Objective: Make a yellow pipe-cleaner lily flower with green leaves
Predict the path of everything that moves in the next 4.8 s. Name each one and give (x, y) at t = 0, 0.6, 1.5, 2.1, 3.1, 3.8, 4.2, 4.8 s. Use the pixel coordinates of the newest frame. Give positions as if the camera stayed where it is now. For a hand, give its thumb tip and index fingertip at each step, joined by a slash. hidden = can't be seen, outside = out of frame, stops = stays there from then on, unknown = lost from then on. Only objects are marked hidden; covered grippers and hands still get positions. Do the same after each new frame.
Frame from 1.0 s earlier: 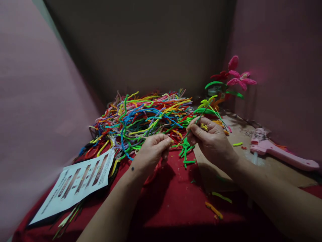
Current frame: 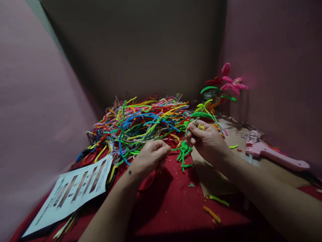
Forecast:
yellow stamen bunch on green wire stem: (194, 126) (185, 138) (179, 139) (178, 141) (178, 138) (179, 141) stops
left hand: (173, 148)/(167, 158) (179, 150)/(178, 136) (171, 144)/(171, 147) (178, 146)/(178, 147) (175, 150)/(179, 142) (178, 147)/(178, 152) (179, 146)/(179, 154) (176, 149)/(180, 147)
right hand: (188, 127)/(192, 131) (184, 133)/(186, 137) (180, 139)/(179, 137) (178, 140)/(177, 141) (181, 134)/(178, 139) (178, 143)/(177, 144) (178, 143)/(175, 143) (215, 160)/(208, 157)

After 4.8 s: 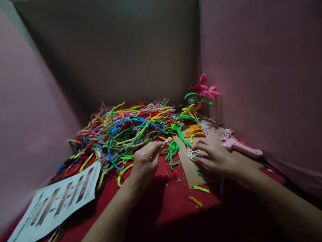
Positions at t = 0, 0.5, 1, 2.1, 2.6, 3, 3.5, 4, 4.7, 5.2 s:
yellow stamen bunch on green wire stem: (166, 142) (165, 142) (172, 146) (173, 150) (174, 148) (169, 147) (164, 142) (159, 140) (155, 136) (160, 138)
white perforated wire spool: (195, 155) (193, 156) hidden hidden hidden (194, 156) (193, 157) (171, 150) hidden hidden
left hand: (163, 149)/(167, 147) (163, 148)/(165, 151) (171, 152)/(171, 158) (172, 156)/(174, 157) (173, 154)/(173, 161) (170, 151)/(171, 154) (164, 147)/(166, 150) (162, 144)/(165, 144) (158, 141)/(159, 142) (160, 142)/(163, 143)
right hand: (197, 156)/(192, 154) (192, 157)/(186, 155) (172, 145)/(174, 152) (174, 148)/(173, 153) (171, 151)/(170, 154) (189, 148)/(185, 144) (194, 159)/(194, 161) (174, 155)/(178, 156) (161, 150)/(158, 154) (167, 144)/(165, 149)

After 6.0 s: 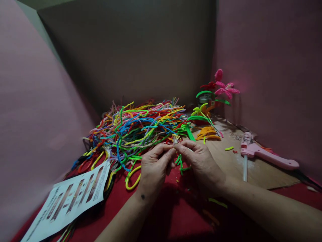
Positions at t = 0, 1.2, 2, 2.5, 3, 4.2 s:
yellow stamen bunch on green wire stem: (176, 141) (181, 150) (181, 144) (184, 151) (184, 148) (178, 146)
left hand: (176, 149)/(178, 150) (178, 155)/(177, 162) (176, 158)/(181, 155) (181, 158)/(183, 163) (181, 158)/(182, 161) (178, 152)/(179, 159)
right hand: (177, 146)/(175, 154) (180, 156)/(181, 158) (180, 150)/(178, 150) (182, 157)/(182, 157) (182, 154)/(182, 156) (179, 150)/(175, 151)

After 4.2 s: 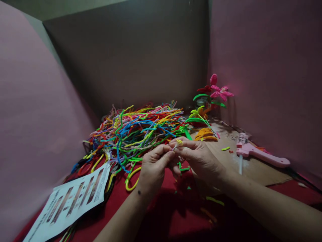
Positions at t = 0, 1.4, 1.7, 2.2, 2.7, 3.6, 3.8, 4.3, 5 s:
yellow stamen bunch on green wire stem: (176, 146) (178, 142) (173, 140) (167, 143) (173, 146) (175, 148) (177, 144) (177, 145) (175, 147)
white perforated wire spool: hidden hidden hidden (178, 150) (180, 156) (181, 160) (183, 156) (182, 160) (180, 158)
left hand: (176, 152)/(177, 158) (177, 152)/(176, 154) (172, 148)/(170, 155) (170, 149)/(171, 153) (173, 151)/(175, 157) (174, 153)/(180, 158) (178, 152)/(182, 156) (176, 151)/(182, 157) (174, 152)/(176, 158)
right hand: (177, 150)/(173, 151) (177, 149)/(176, 151) (172, 146)/(169, 148) (178, 150)/(169, 144) (175, 149)/(170, 148) (175, 152)/(169, 151) (176, 150)/(174, 150) (176, 150)/(174, 157) (176, 149)/(170, 151)

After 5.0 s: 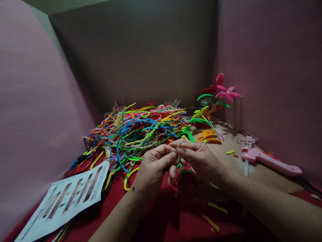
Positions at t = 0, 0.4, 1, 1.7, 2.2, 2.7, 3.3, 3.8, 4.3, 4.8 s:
left hand: (176, 153)/(178, 160) (178, 156)/(178, 155) (177, 151)/(181, 159) (177, 153)/(180, 163) (180, 155)/(179, 158) (173, 149)/(174, 155) (174, 150)/(173, 163) stops
right hand: (178, 151)/(172, 153) (178, 149)/(175, 151) (177, 152)/(170, 151) (177, 153)/(170, 150) (178, 151)/(176, 153) (176, 151)/(175, 156) (177, 150)/(172, 149) (179, 148)/(180, 150) (181, 144)/(180, 153) (181, 142)/(179, 150)

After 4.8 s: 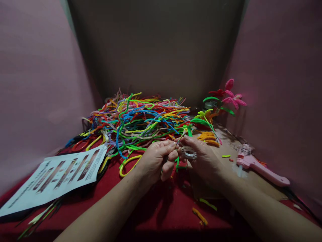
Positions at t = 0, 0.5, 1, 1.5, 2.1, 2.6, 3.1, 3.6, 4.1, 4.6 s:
yellow stamen bunch on green wire stem: (179, 142) (180, 142) (174, 155) (177, 156) (178, 154) (179, 151) (178, 153) (176, 154) (175, 160) (178, 148)
white perforated wire spool: (188, 153) (188, 151) (191, 152) (191, 153) (193, 153) (191, 154) (190, 157) (190, 157) (189, 158) (190, 160)
red-handled pliers: hidden hidden (147, 166) (143, 168) (136, 167) (165, 187) (167, 189) (170, 195) (145, 166) (133, 175)
left hand: (178, 144)/(175, 154) (178, 144)/(177, 153) (152, 156)/(151, 156) (140, 167)/(140, 162) (142, 176)/(145, 170) (183, 205)/(173, 203) (180, 200)/(176, 196) (179, 200)/(179, 199) (144, 164)/(143, 162) (182, 151)/(178, 158)
right hand: (185, 137)/(181, 144) (183, 140)/(180, 145) (183, 139)/(183, 144) (184, 140)/(182, 143) (184, 140)/(184, 143) (185, 141)/(186, 146) (184, 142)/(184, 147) (183, 142)/(183, 147) (182, 143)/(183, 148) (180, 145)/(181, 150)

